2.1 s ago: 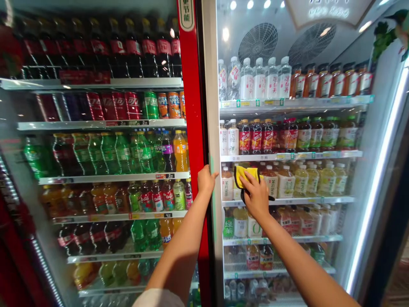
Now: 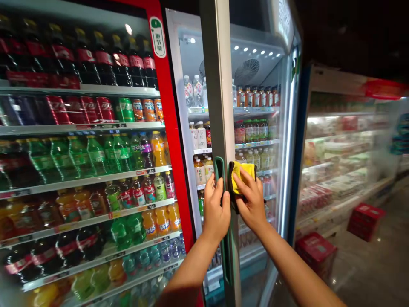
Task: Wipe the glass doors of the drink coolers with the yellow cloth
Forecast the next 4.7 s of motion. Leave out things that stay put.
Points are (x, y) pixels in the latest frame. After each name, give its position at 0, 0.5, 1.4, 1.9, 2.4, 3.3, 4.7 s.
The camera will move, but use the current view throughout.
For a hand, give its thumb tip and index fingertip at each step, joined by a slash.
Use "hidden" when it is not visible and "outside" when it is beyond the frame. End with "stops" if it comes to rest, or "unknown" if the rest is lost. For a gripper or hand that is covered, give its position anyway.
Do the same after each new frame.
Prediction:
yellow cloth with black trim: (243, 177) (281, 175) outside outside outside outside outside
white-framed glass cooler door: (257, 171) (275, 194) (333, 199) (347, 191) (353, 184) (353, 159) (376, 154)
left hand: (223, 192)/(224, 177) (249, 210)/(259, 192) (385, 266)/(404, 226) outside outside outside outside
right hand: (241, 194)/(232, 174) (274, 195)/(269, 170) outside outside outside outside outside

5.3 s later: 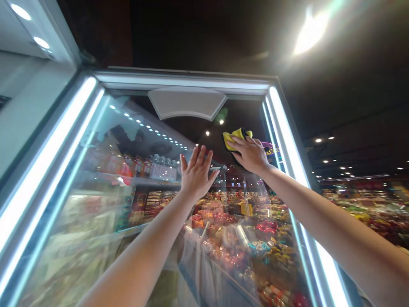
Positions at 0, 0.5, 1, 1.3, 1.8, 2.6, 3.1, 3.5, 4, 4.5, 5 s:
yellow cloth with black trim: (236, 138) (209, 146) (193, 155) (195, 141) (177, 136) (139, 152) (115, 152) (95, 165) (92, 186) (109, 186) (159, 175)
left hand: (217, 169)/(210, 151) (190, 181)/(186, 161) (170, 193)/(170, 172) (162, 196)/(162, 174) (142, 201)/(142, 177) (116, 212)/(113, 187) (105, 229)/(94, 199) (94, 264)/(77, 224) (94, 269)/(70, 233) (90, 274)/(73, 232) (139, 243)/(127, 204)
right hand: (233, 148)/(228, 139) (208, 156)/(202, 148) (187, 167)/(183, 154) (179, 148)/(183, 135) (161, 145)/(165, 134) (129, 163)/(128, 152) (105, 164)/(94, 151) (84, 179)/(70, 165) (82, 197)/(63, 184) (96, 203)/(86, 184) (145, 187)/(142, 169)

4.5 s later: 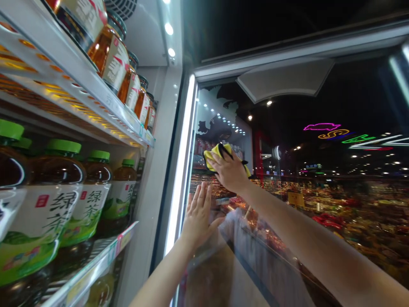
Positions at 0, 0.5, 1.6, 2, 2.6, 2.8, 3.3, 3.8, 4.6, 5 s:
yellow cloth with black trim: (220, 157) (263, 148) (367, 127) outside (408, 124) outside outside outside (326, 181) (294, 172)
left hand: (224, 216)/(210, 187) (254, 202)/(240, 171) (316, 191)/(306, 161) (340, 189)/(335, 158) (375, 192)/(373, 159) (382, 195)/(381, 161) (380, 201)/(378, 167) (366, 212)/(360, 178) (302, 218)/(292, 186) (293, 219)/(280, 187)
right hand: (214, 169)/(205, 155) (251, 159)/(245, 144) (338, 144)/(338, 126) (378, 139)/(378, 121) (388, 144)/(383, 126) (401, 160)/(389, 140) outside (397, 179)/(397, 153) (323, 194)/(309, 177) (289, 187)/(281, 167)

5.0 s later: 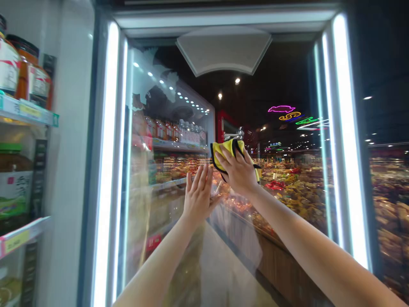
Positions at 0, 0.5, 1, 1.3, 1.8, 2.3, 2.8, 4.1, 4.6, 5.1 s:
yellow cloth with black trim: (228, 154) (211, 155) (196, 158) (184, 140) (159, 145) (144, 154) (138, 171) (195, 168) (226, 162) (255, 168)
left hand: (223, 195)/(212, 169) (201, 185)/(188, 162) unknown
right hand: (223, 168)/(218, 151) (208, 168)/(199, 152) (192, 171)/(181, 155) (176, 157)/(168, 141) (152, 162)/(143, 148) (137, 170)/(125, 159) (129, 185)/(118, 177) (187, 187)/(179, 169) (213, 180)/(212, 160) (241, 184)/(240, 163)

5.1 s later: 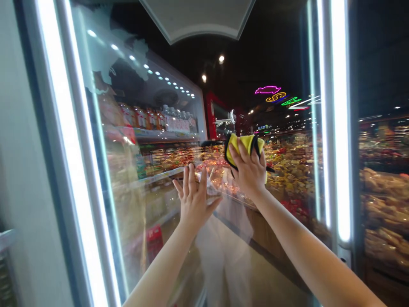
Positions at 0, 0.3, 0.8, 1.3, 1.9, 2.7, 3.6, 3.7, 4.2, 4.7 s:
yellow cloth with black trim: (245, 149) (269, 157) (284, 143) (294, 140) (293, 149) (310, 157) (302, 180) (292, 190) (264, 192) (254, 204)
right hand: (232, 167)/(229, 147) (251, 172)/(250, 153) (263, 157)/(267, 139) (275, 154)/(280, 135) (282, 165)/(285, 146) (298, 175)/(300, 156) (290, 196)/(291, 176) (285, 206)/(282, 186) (261, 207)/(253, 187) (249, 217)/(240, 198)

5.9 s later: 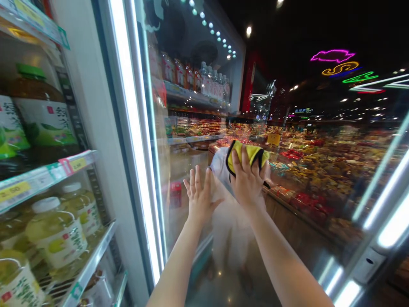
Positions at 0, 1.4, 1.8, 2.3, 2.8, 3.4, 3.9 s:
yellow cloth with black trim: (247, 159) (189, 149) (178, 156) (170, 155) (172, 168) (194, 176) (209, 183)
left hand: (221, 196)/(209, 170) (195, 208)/(179, 186) (192, 210)/(177, 191) (188, 217)/(174, 199) (177, 225)/(156, 210) (191, 214)/(170, 193) (196, 213)/(177, 189)
right hand: (231, 174)/(232, 154) (181, 164)/(170, 148) (172, 169)/(158, 156) (164, 168)/(149, 159) (166, 183)/(153, 175) (191, 192)/(177, 178) (205, 196)/(194, 182)

